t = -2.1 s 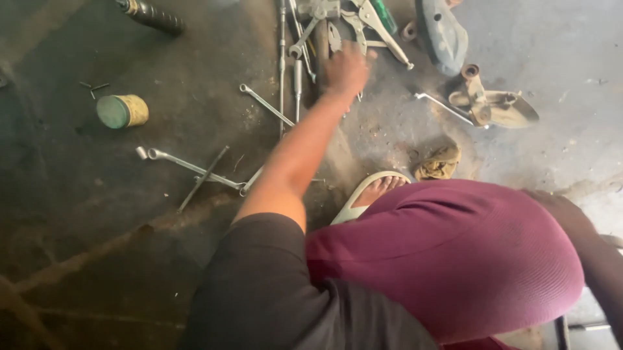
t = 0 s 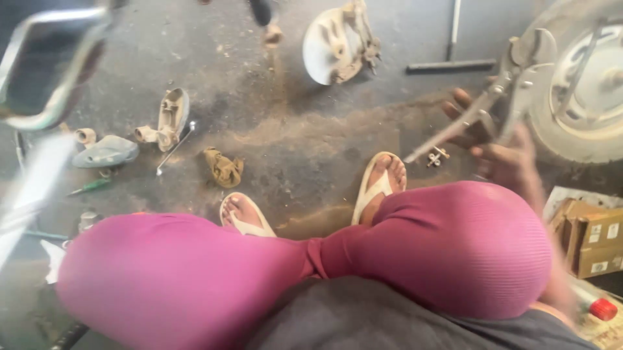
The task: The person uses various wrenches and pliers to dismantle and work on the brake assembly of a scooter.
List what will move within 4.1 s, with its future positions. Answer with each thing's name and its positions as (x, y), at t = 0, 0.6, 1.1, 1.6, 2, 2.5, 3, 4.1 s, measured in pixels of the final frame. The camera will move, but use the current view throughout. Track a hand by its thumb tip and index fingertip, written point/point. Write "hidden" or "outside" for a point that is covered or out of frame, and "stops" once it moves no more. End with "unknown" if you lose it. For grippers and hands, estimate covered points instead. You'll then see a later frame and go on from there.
silver locking pliers: (501, 92) (460, 90) (418, 71) (400, 62) (395, 66) (390, 67) (390, 65) (396, 64)
silver T-handle socket wrench: (34, 190) (407, 123) (438, 110) stops
left hand: (139, 289)/(122, 297) (390, 151)/(389, 145) (404, 132)/(405, 126) (376, 47)/(394, 49) (387, 42)/(392, 41) (383, 38)/(391, 41) (381, 37)/(389, 42) (388, 34)/(412, 35)
right hand: (472, 148)/(476, 92) (450, 119)/(436, 74) (428, 109)/(430, 41) (426, 89)/(414, 35) (433, 78)/(408, 30) (418, 82)/(404, 31) (425, 65)/(406, 27) unknown

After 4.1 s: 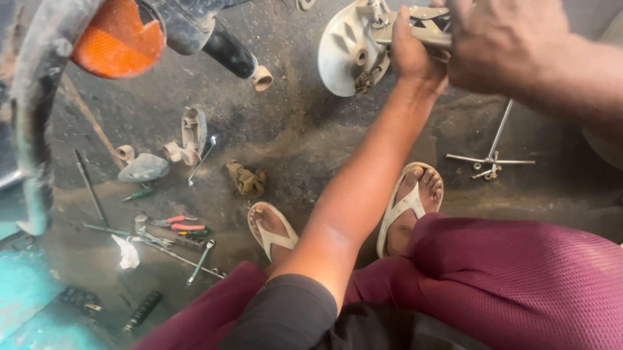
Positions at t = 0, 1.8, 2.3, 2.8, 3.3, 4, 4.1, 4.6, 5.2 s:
silver locking pliers: (419, 29) (437, 35) (450, 54) (468, 61) (478, 67) (562, 67) (549, 77) (529, 2) (510, 18)
silver T-handle socket wrench: (508, 109) (540, 119) (535, 193) (547, 194) (578, 147) (533, 141) (526, 143) outside outside
round drum brake plate with cables: (354, 51) (389, 67) (430, 92) (444, 101) (461, 96) (520, 85) (509, 89) (483, 86) (467, 96)
left hand: (404, 15)/(435, 4) (463, 44)/(455, 44) (466, 33)/(472, 41) (491, 27)/(483, 38) (507, 34)/(499, 42) (587, 74)/(568, 67) (581, 74)/(564, 65) outside outside

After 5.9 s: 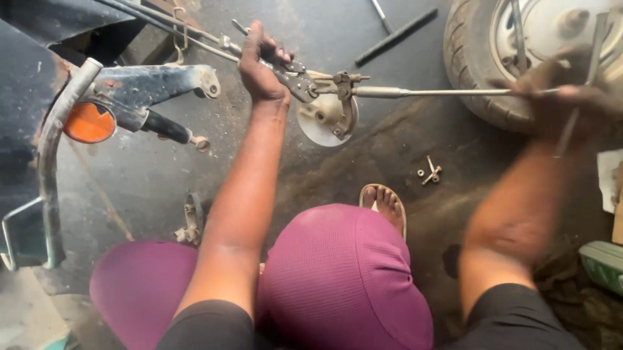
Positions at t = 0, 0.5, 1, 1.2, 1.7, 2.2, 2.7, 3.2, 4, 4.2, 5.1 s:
silver locking pliers: (276, 66) (277, 65) (278, 63) (276, 62) (280, 78) (271, 46) (275, 56) (278, 74) (255, 193) (255, 193) (322, 96)
silver T-handle socket wrench: (467, 92) (469, 84) (466, 82) (468, 77) (457, 89) (472, 59) (460, 73) (447, 61) (491, 120) (450, 37) (464, 56)
round drum brake plate with cables: (327, 111) (327, 107) (327, 106) (325, 107) (321, 119) (320, 88) (321, 98) (321, 95) (273, 164) (273, 164) (332, 73)
left hand: (252, 29)/(263, 46) (253, 26)/(267, 41) (253, 24)/(266, 41) (255, 30)/(266, 49) (266, 46)/(271, 57) (244, 12)/(256, 25) (254, 24)/(263, 35) (270, 52)/(265, 50) (415, 344)/(516, 328) outside (326, 114)/(322, 114)
right hand: (609, 66)/(604, 35) (597, 69)/(576, 54) (606, 48)/(584, 21) (617, 62)/(620, 25) (576, 59)/(599, 28) outside (594, 34)/(586, 7) (586, 26)/(567, 22) (594, 29)/(598, 4) (596, 19)/outside (596, 10)/outside

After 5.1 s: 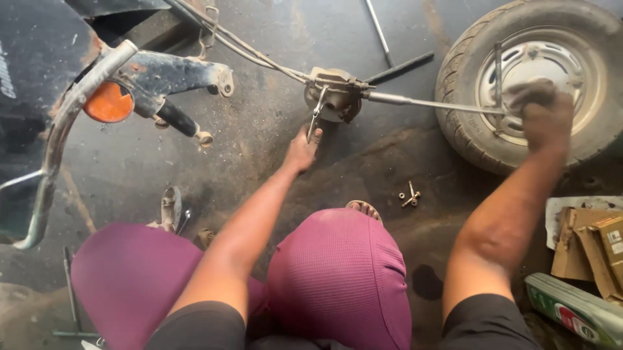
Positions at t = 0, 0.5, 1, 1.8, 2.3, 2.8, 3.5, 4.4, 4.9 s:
silver locking pliers: (316, 115) (318, 111) (319, 113) (314, 115) (307, 120) (306, 127) (334, 130) stops
silver T-handle socket wrench: (448, 106) (453, 99) (456, 96) (458, 114) (445, 102) (450, 113) (470, 102) (466, 105) (473, 101)
round drum brake plate with cables: (334, 96) (339, 93) (343, 93) (345, 93) (338, 96) (334, 106) (374, 87) (365, 90) (367, 93)
left hand: (320, 131)/(314, 131) (326, 121)/(320, 125) (325, 124)/(319, 128) (312, 145)/(322, 126) (308, 146)/(317, 131) (303, 152)/(312, 138) (372, 110)/(378, 73) (367, 105)/(371, 91) (371, 108)/(373, 93)
right hand: (546, 93)/(539, 75) (536, 94)/(535, 77) (550, 95)/(548, 79) (552, 101)/(537, 83) (543, 105)/(541, 83) (547, 132)/(560, 111) (558, 131)/(577, 111) (539, 102)/(535, 84) (564, 93)/(556, 78)

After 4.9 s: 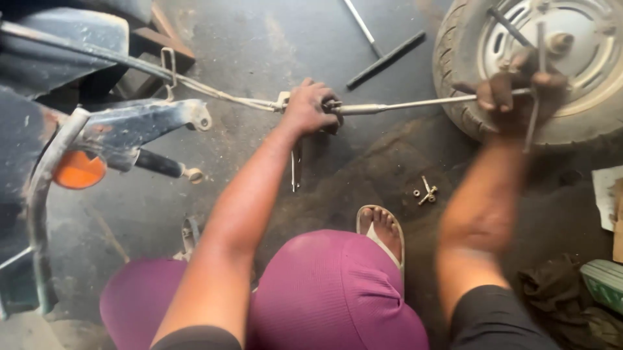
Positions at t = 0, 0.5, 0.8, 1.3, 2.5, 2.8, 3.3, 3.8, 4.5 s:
silver T-handle socket wrench: (433, 101) (439, 108) (440, 107) (440, 98) (421, 122) (429, 121) (429, 127) (430, 131) (427, 144)
round drum brake plate with cables: (319, 111) (322, 113) (317, 110) (319, 108) (305, 111) stops
left hand: (335, 120)/(334, 104) (336, 120)/(335, 103) (336, 119)/(335, 102) (336, 119)/(333, 104) (460, 130)/(465, 117) (470, 125)/(471, 121) (463, 138)/(473, 126) (455, 144)/(466, 132) (439, 140)/(442, 137)
right hand: (542, 74)/(526, 57) (555, 97)/(544, 66) (553, 88)/(560, 64) (558, 84)/(550, 65) (504, 104)/(496, 92) (531, 171)/(514, 155) (526, 155)/(515, 154) (534, 149)/(520, 147) (536, 169)/(515, 156)

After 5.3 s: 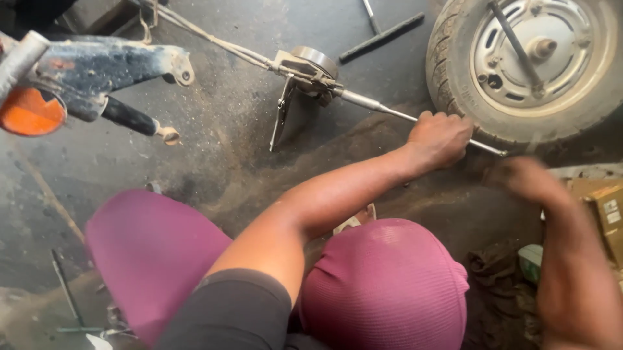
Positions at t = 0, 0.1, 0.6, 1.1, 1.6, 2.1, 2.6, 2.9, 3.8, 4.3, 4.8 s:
silver T-handle socket wrench: (423, 122) (419, 127) (422, 132) (422, 128) (423, 132) (416, 135) (412, 132) (420, 129) (419, 134) stops
left hand: (456, 142)/(460, 137) (453, 146)/(456, 140) (448, 142)/(448, 141) (446, 142)/(451, 132) (446, 138)/(446, 139) (450, 154)/(446, 154) (446, 148)/(444, 148) (435, 141)/(429, 136) (431, 141)/(427, 134) (437, 138)/(431, 134) (437, 140)/(430, 137)
right hand: (496, 180)/(484, 171) (516, 157)/(503, 144) (510, 178)/(491, 178) (488, 201)/(486, 215) (495, 204)/(476, 200) (499, 207)/(485, 193) (493, 148)/(485, 114) (455, 153)/(447, 151) (458, 158)/(454, 144) (458, 157)/(452, 147) (455, 160)/(449, 155)

